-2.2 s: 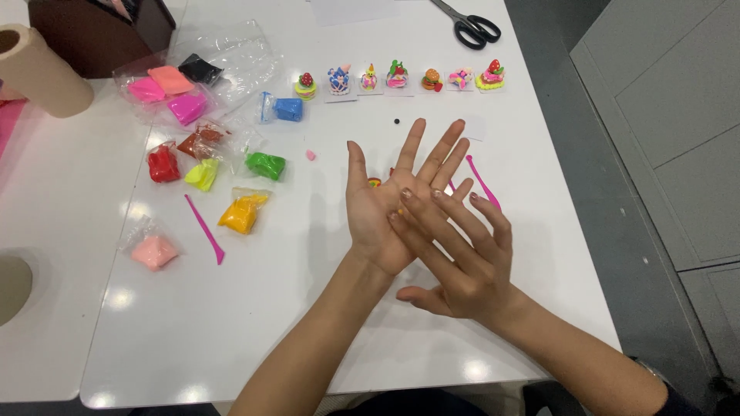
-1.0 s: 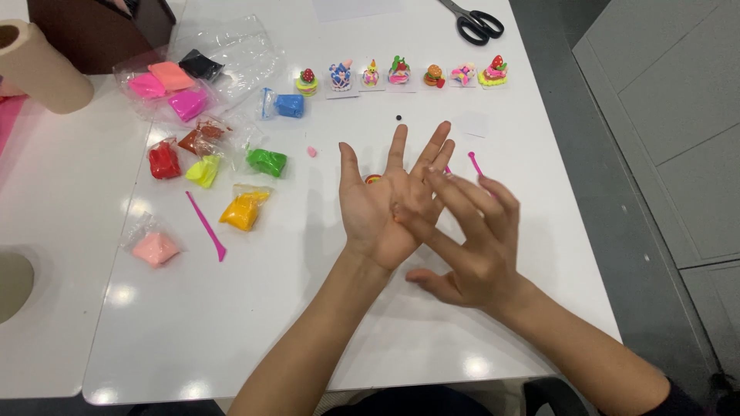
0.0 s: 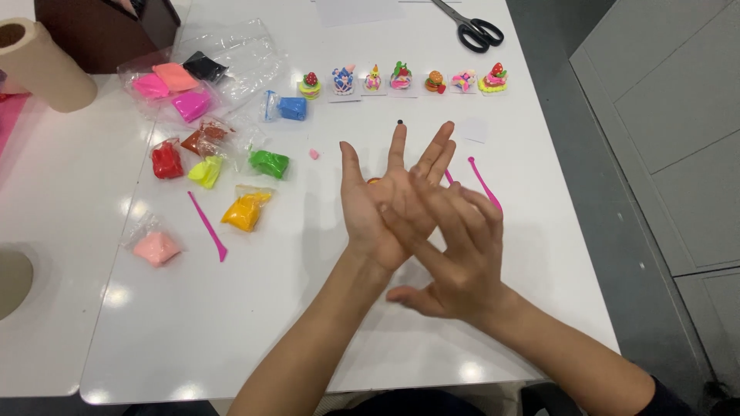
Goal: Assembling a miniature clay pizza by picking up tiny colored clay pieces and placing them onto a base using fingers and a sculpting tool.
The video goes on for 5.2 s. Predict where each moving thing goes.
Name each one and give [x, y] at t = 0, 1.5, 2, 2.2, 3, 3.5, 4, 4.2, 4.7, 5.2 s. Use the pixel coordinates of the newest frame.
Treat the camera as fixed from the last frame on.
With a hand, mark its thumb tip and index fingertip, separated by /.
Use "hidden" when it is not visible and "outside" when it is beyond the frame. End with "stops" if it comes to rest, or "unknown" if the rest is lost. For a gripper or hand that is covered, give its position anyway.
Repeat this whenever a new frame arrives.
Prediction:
small orange clay piece: hidden [416, 231] [411, 200] [384, 189] [392, 179] [396, 219] [397, 215] hidden hidden hidden
left hand: [342, 138]/[400, 119] [336, 150]/[400, 121] [211, 120]/[257, 93] [225, 117]/[277, 95] [301, 122]/[353, 115] [358, 150]/[432, 141] [359, 152]/[434, 143] [356, 150]/[432, 139] [358, 148]/[427, 135] [351, 149]/[418, 134]
right hand: [388, 297]/[386, 211] [423, 223]/[418, 219] [418, 200]/[414, 193] [388, 192]/[387, 189] [396, 178]/[396, 174] [403, 275]/[401, 221] [400, 277]/[400, 212] [390, 290]/[389, 220] [391, 295]/[393, 220] [401, 275]/[401, 203]

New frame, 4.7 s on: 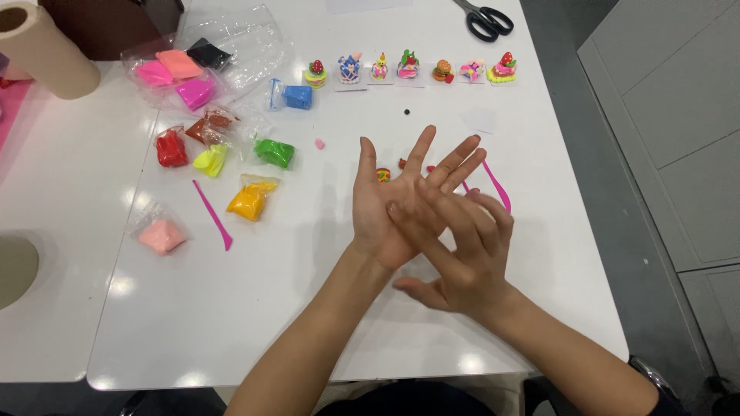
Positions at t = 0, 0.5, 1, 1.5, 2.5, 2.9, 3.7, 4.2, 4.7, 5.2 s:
left hand: [362, 135]/[433, 123] [356, 136]/[423, 121] [360, 137]/[425, 124] [348, 137]/[411, 117] [258, 132]/[321, 80] [305, 144]/[373, 96] [300, 131]/[379, 97] [306, 132]/[384, 98] [305, 133]/[381, 103] [308, 135]/[379, 108]
right hand: [395, 283]/[397, 208] [405, 263]/[406, 190] [405, 263]/[403, 198] [404, 271]/[400, 204] [359, 245]/[353, 189] [372, 276]/[374, 213] [354, 284]/[357, 216] [405, 272]/[395, 229] [398, 261]/[395, 219] [403, 220]/[402, 208]

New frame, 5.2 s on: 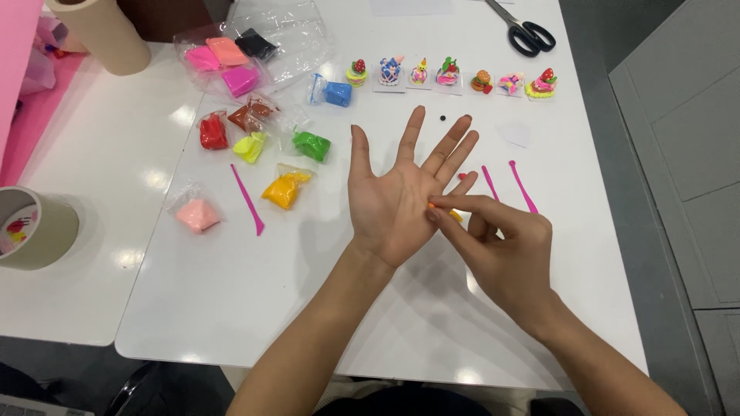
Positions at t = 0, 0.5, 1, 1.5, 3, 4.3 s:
small orange clay piece: [430, 206] [419, 206] [409, 206] [416, 205] hidden hidden
left hand: [355, 122]/[422, 103] [396, 123]/[465, 128] [375, 134]/[443, 125] [367, 126]/[438, 115] [369, 129]/[429, 117] [374, 135]/[436, 121]
right hand: [436, 213]/[437, 200] [430, 204]/[420, 203] [416, 252]/[418, 199] [428, 262]/[428, 201] [405, 280]/[401, 202] [414, 273]/[418, 201]

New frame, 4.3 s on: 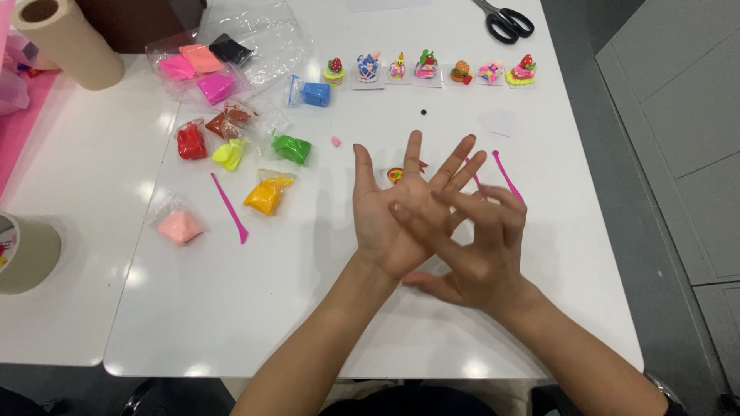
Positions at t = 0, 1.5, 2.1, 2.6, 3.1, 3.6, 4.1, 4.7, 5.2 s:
right hand: [402, 284]/[402, 209] [404, 252]/[414, 221] [410, 273]/[415, 200] [417, 277]/[410, 208] [410, 270]/[401, 208] [426, 248]/[415, 194] [415, 262]/[414, 195] [429, 220]/[417, 201] [412, 247]/[413, 201]

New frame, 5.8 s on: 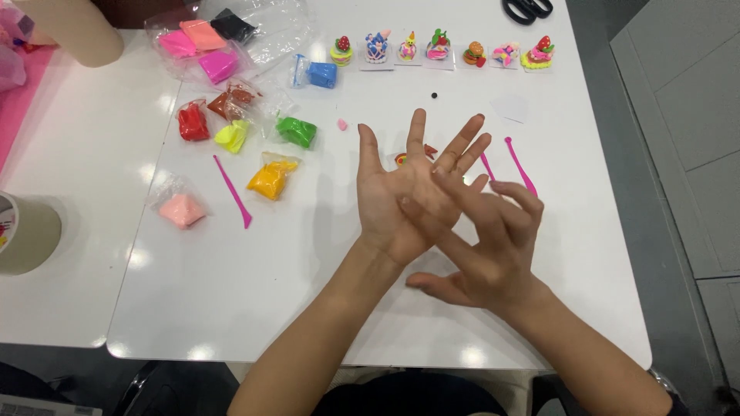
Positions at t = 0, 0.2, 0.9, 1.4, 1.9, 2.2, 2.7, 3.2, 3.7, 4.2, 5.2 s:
small orange clay piece: [415, 194] [413, 193] [489, 170] [497, 170] [499, 155] [503, 161] [474, 172] [447, 183] [421, 193] [419, 196] [417, 201]
left hand: [356, 123]/[416, 103] [365, 123]/[428, 104] [480, 169]/[469, 146] [491, 169]/[476, 132] [452, 126]/[461, 115] [445, 122]/[458, 121] [370, 118]/[442, 105] [346, 112]/[421, 88] [352, 118]/[429, 94] [337, 117]/[406, 92] [346, 114]/[414, 88]
right hand: [415, 283]/[411, 205] [427, 199]/[417, 179] [486, 165]/[498, 153] [492, 172]/[503, 156] [506, 150]/[502, 146] [497, 161]/[503, 144] [427, 238]/[414, 178] [424, 272]/[421, 197] [459, 239]/[421, 179] [429, 264]/[422, 188] [420, 200]/[421, 187]

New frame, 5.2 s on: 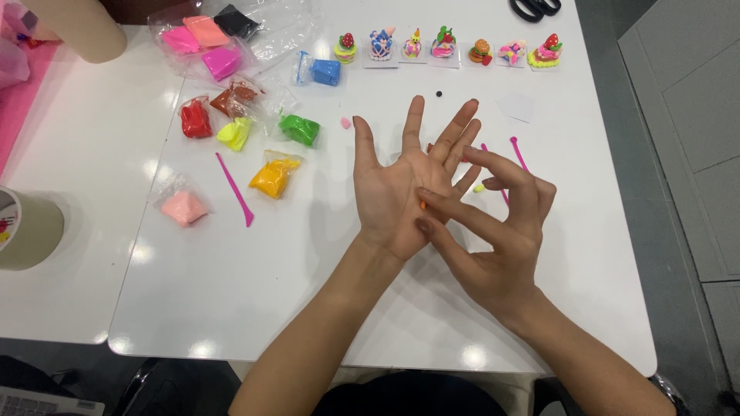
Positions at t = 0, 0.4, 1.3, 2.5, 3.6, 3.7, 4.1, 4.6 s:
small orange clay piece: [422, 205] [442, 195] [503, 174] hidden hidden hidden hidden hidden
left hand: [350, 114]/[420, 88] [374, 109]/[436, 87] [493, 170]/[486, 147] [478, 155]/[476, 133] [474, 151]/[472, 129] [480, 153]/[475, 130] [460, 133]/[474, 116] [349, 116]/[419, 90]
right hand: [425, 203]/[427, 191] [443, 193]/[450, 187] [499, 173]/[508, 160] [552, 141]/[547, 145] [535, 141]/[528, 137] [511, 155]/[523, 143] [503, 151]/[509, 150] [434, 245]/[427, 200]

